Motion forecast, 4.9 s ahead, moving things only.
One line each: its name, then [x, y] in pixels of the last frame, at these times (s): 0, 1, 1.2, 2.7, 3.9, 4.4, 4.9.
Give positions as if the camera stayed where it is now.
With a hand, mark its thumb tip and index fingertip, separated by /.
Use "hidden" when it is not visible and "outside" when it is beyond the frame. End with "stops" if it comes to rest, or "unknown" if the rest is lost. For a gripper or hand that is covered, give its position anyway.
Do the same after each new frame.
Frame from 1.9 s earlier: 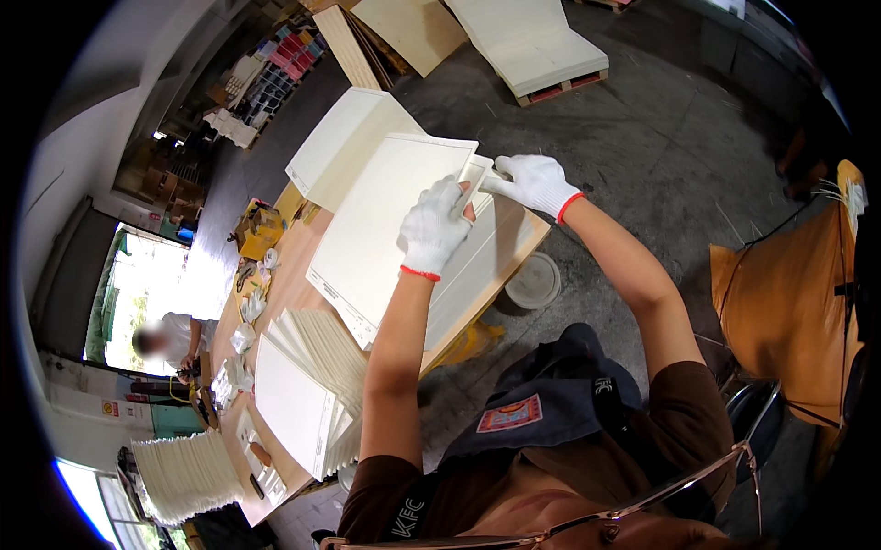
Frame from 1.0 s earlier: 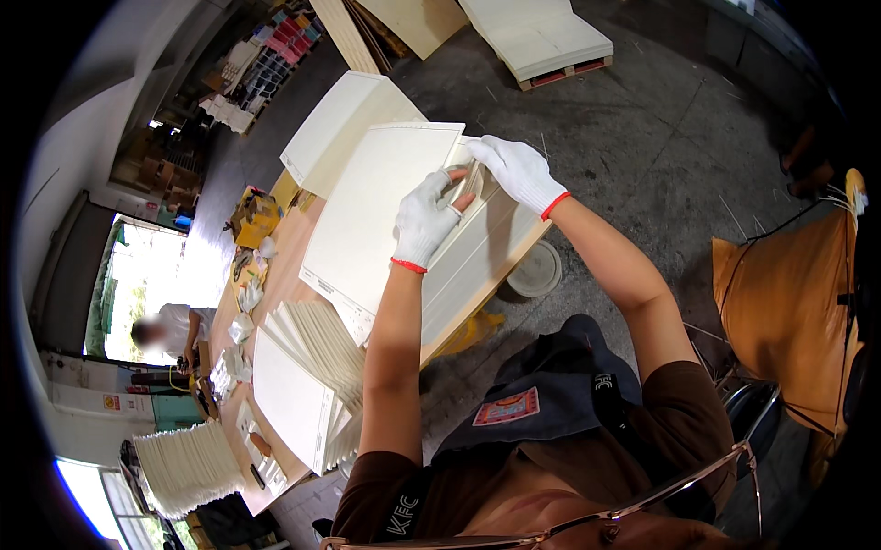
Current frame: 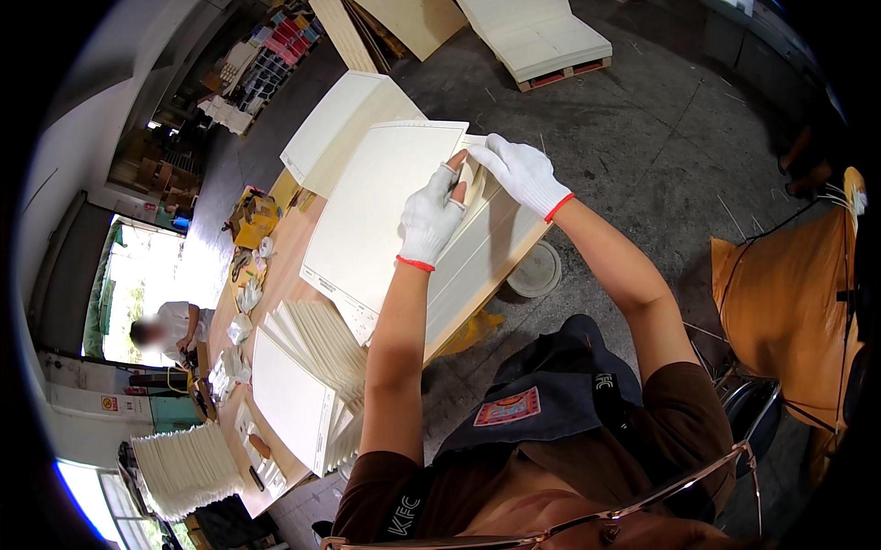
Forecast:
bunch of white printed sheets: [377, 216] [378, 217] [379, 217] [371, 218] [323, 320] [284, 406] [287, 403]
left hand: [466, 187]/[465, 165] [467, 187]/[473, 173] [470, 199]/[474, 178] [509, 251]/[513, 228] [380, 400]/[370, 385] [322, 437]/[321, 432] [350, 475]/[344, 459]
right hand: [480, 149]/[485, 151] [481, 148]/[484, 150] [481, 149]/[483, 149] [459, 127]/[470, 138] [421, 186]/[413, 183] [315, 394]/[338, 391] [367, 397]/[374, 397]

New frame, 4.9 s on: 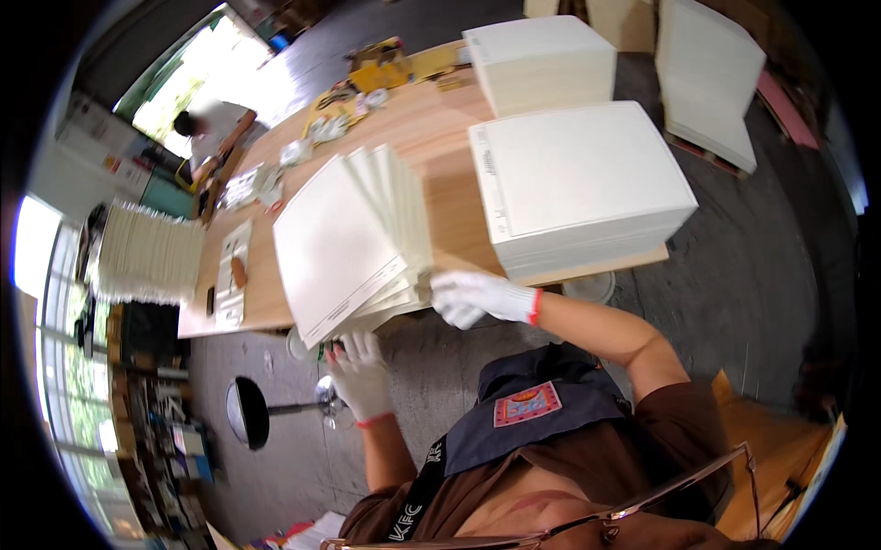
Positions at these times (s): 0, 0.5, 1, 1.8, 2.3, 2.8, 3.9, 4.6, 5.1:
left hand: [339, 355]/[342, 335] [632, 187]/[642, 175] [631, 180]/[641, 168] [651, 187]/[656, 168] [646, 184]/[649, 166] [643, 192]/[645, 171] [646, 194]/[651, 172] [648, 185]/[661, 160] [648, 189]/[654, 171]
right hand: [438, 288]/[432, 292] [688, 179]/[697, 196] [669, 152]/[668, 170] [677, 155]/[669, 167] [679, 156]/[670, 167] [678, 157]/[671, 168] [679, 159]/[671, 170] [667, 191]/[674, 194] [679, 162]/[670, 169]

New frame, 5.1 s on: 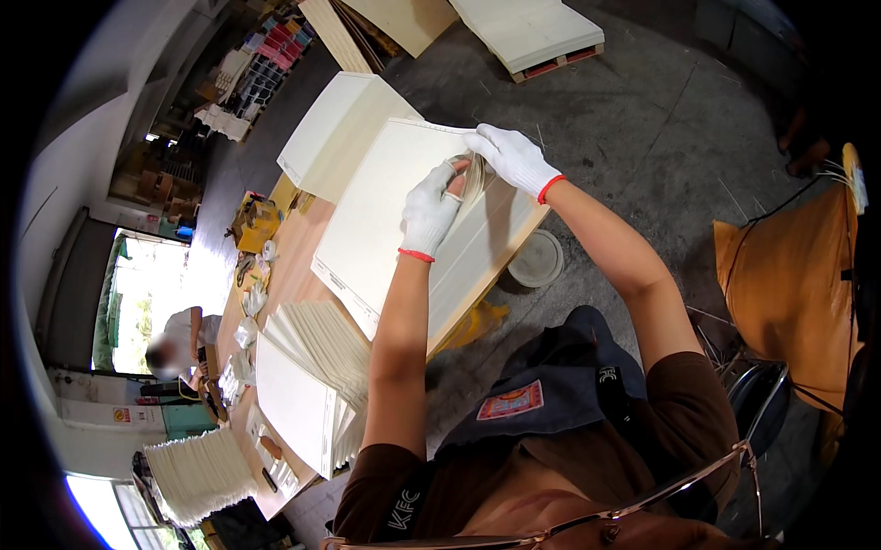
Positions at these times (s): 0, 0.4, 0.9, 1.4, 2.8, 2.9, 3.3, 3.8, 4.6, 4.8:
right hand: [470, 136]/[477, 143] [475, 138]/[481, 144] [476, 140]/[482, 144] [475, 141]/[484, 146] [486, 140]/[499, 147] [487, 146]/[508, 148] [480, 171]/[499, 154] [473, 142]/[478, 146] stops

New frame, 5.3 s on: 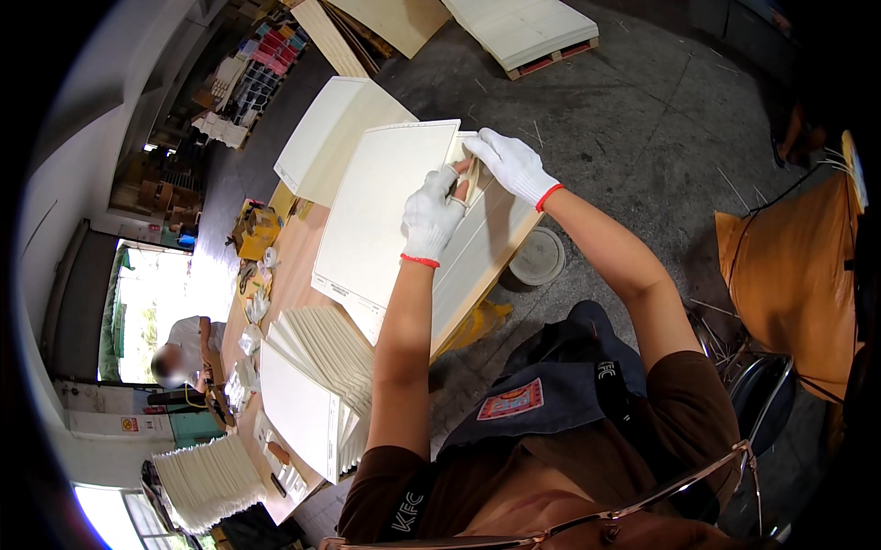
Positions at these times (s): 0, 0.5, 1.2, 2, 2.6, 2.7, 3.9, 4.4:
bunch of white printed sheets: [380, 213] [381, 213] [378, 215] [382, 224] [438, 275] [428, 283] [293, 412] [292, 404]
left hand: [464, 186]/[464, 166] [464, 188]/[469, 166] [476, 193]/[473, 172] [458, 277]/[455, 269] [443, 346]/[433, 328] [438, 355]/[428, 336] [338, 456]/[337, 443] [446, 258]/[446, 238]
right hand: [471, 140]/[479, 147] [495, 158]/[508, 156] [486, 152]/[495, 159] [448, 201]/[455, 212] [534, 200]/[534, 205] [522, 202]/[522, 207] [336, 395]/[347, 396] [497, 143]/[516, 145]

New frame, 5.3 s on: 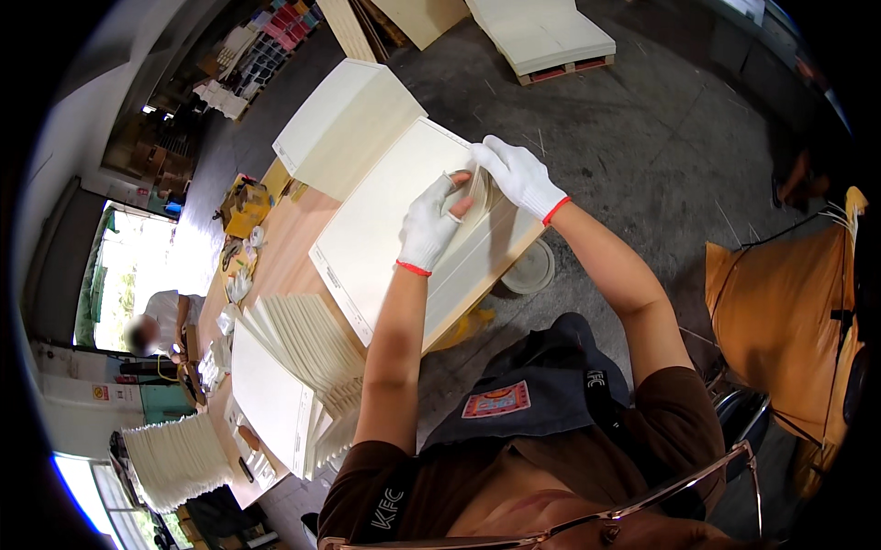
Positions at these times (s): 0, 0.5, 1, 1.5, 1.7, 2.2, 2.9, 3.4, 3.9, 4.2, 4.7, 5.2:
bunch of white printed sheets: [392, 223] [392, 224] [394, 224] [396, 224] [395, 225] [398, 226] [404, 237] [397, 227] [400, 223] [402, 223] stops
left hand: [466, 199]/[464, 177] [467, 197]/[462, 171] [468, 197]/[465, 175] [477, 203]/[468, 182] [471, 196]/[468, 177] [481, 202]/[471, 181] [478, 203]/[479, 166] [475, 188]/[468, 163] [478, 195]/[471, 172] [479, 194]/[475, 172] [474, 192]/[474, 172] [486, 200]/[480, 175]
right hand: [476, 146]/[489, 161] [477, 150]/[490, 158] [478, 150]/[491, 158] [480, 152]/[488, 156] [477, 155]/[485, 155] [478, 153]/[488, 155] [493, 181]/[519, 170] [481, 155]/[483, 157] [488, 151]/[491, 155] stops

